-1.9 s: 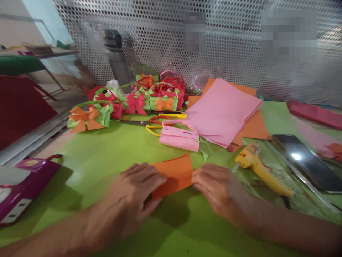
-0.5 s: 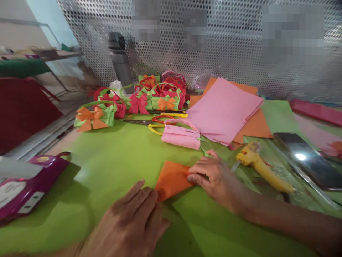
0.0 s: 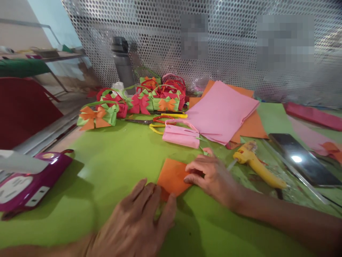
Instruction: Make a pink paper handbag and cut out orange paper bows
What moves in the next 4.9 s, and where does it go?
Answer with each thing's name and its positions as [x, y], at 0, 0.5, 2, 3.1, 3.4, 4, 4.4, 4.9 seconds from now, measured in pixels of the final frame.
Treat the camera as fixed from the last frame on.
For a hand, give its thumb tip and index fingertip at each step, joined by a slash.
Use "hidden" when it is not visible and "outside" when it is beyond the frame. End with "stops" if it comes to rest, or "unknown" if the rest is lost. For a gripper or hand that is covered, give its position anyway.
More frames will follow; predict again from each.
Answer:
folded orange paper: [173, 178] [173, 177] [180, 171] [180, 172] [181, 171] [178, 172] [177, 173] [176, 175]
left hand: [168, 215]/[174, 200] [173, 216]/[173, 198] [170, 186]/[172, 188] [170, 174]/[172, 170] [169, 174]/[174, 169] [164, 173]/[159, 187] [160, 174]/[157, 189] [158, 176]/[155, 188]
right hand: [184, 177]/[189, 177] [188, 173]/[187, 169] [189, 188]/[195, 194] [194, 186]/[195, 177] [194, 191]/[197, 178] [190, 174]/[193, 178] [190, 178]/[192, 177] [191, 173]/[195, 177]

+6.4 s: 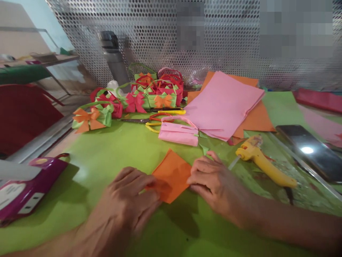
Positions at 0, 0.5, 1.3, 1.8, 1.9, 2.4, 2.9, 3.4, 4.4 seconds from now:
folded orange paper: [171, 176] [171, 174] [171, 172] [173, 170] [173, 170] [172, 171] [173, 174] [174, 174] [174, 177]
left hand: [157, 193]/[161, 199] [155, 183]/[151, 195] [154, 176]/[150, 187] [159, 173]/[153, 183] [157, 173]/[153, 185] [154, 176]/[150, 189] [160, 179]/[151, 192] [157, 180]/[151, 191] [157, 181]/[150, 191]
right hand: [189, 184]/[191, 190] [185, 179]/[189, 187] [188, 176]/[191, 185] [185, 176]/[190, 184] [184, 176]/[189, 183] [181, 180]/[189, 182] [186, 178]/[191, 186] [185, 174]/[191, 180] [186, 179]/[195, 185]

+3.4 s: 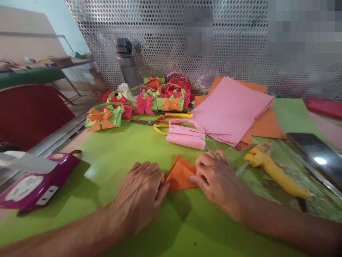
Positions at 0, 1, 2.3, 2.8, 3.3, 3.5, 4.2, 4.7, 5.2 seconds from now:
folded orange paper: [181, 176] [181, 179] [186, 178] [181, 174] [174, 179] [176, 176] [179, 178] [189, 174] [202, 206]
left hand: [164, 181]/[158, 191] [164, 182]/[157, 191] [167, 183]/[175, 177] [164, 184]/[171, 180] [146, 195]/[148, 187] [172, 241]/[172, 185] [157, 213]/[163, 183] [184, 187]/[183, 173] [198, 189]/[184, 199]
right hand: [192, 176]/[197, 183] [192, 182]/[202, 188] [205, 159]/[204, 165] [178, 231]/[175, 183] [178, 225]/[175, 180] [177, 223]/[175, 180] [192, 192]/[180, 181] [201, 175]/[183, 164] [205, 171]/[208, 180]

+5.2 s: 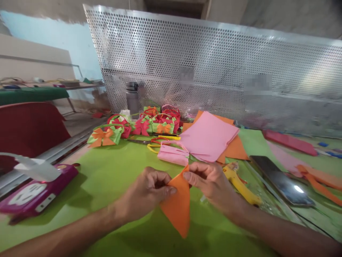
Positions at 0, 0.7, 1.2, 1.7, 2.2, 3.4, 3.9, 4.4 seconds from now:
folded orange paper: [179, 201] [180, 204] [175, 217] [177, 212] [161, 183] [166, 166] [169, 171] [174, 167]
left hand: [178, 190]/[167, 200] [181, 190]/[169, 201] [181, 190]/[167, 202] [180, 182]/[167, 196] [156, 158]/[151, 175] [167, 171]/[166, 190] [178, 182]/[182, 178] [161, 175]/[158, 178]
right hand: [182, 174]/[184, 183] [180, 179]/[187, 189] [181, 174]/[195, 191] [177, 186]/[192, 194] [179, 182]/[188, 198] [173, 182]/[173, 183] [178, 186]/[184, 193] unknown

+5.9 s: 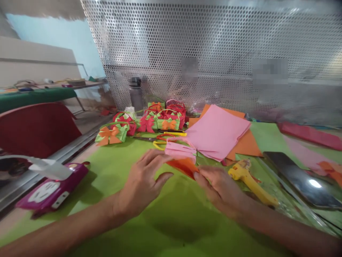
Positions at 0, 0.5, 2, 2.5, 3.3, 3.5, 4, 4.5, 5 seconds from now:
folded orange paper: [183, 166] [180, 182] [173, 175] [175, 175] [175, 177] [174, 178] [172, 174] stops
left hand: [171, 173]/[174, 162] [170, 197]/[168, 203] [168, 197]/[166, 203] [168, 189]/[170, 187] [165, 198]/[164, 203] [158, 201]/[161, 193] [153, 198]/[158, 187] [154, 190]/[157, 186] [168, 213]/[163, 185]
right hand: [195, 174]/[205, 187] [189, 178]/[199, 190] [175, 183]/[172, 184] [181, 192]/[178, 190] [179, 194]/[177, 199] [177, 192]/[176, 198] [171, 185]/[174, 194] [171, 177]/[179, 185] [172, 176]/[179, 185]

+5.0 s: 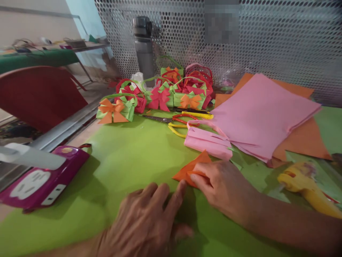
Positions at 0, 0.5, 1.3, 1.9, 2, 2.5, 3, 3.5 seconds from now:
left hand: [194, 230]/[184, 186] [193, 231]/[181, 185] [194, 232]/[178, 185] [185, 224]/[178, 180] [182, 222]/[177, 180] [192, 228]/[174, 181] [188, 218]/[173, 199] outside/[196, 190]
right hand: [194, 173]/[204, 187] [195, 173]/[205, 187] [196, 173]/[204, 186] [196, 172]/[202, 184] [196, 172]/[202, 185] [196, 172]/[202, 185] [196, 171]/[201, 182] [197, 172]/[203, 179]

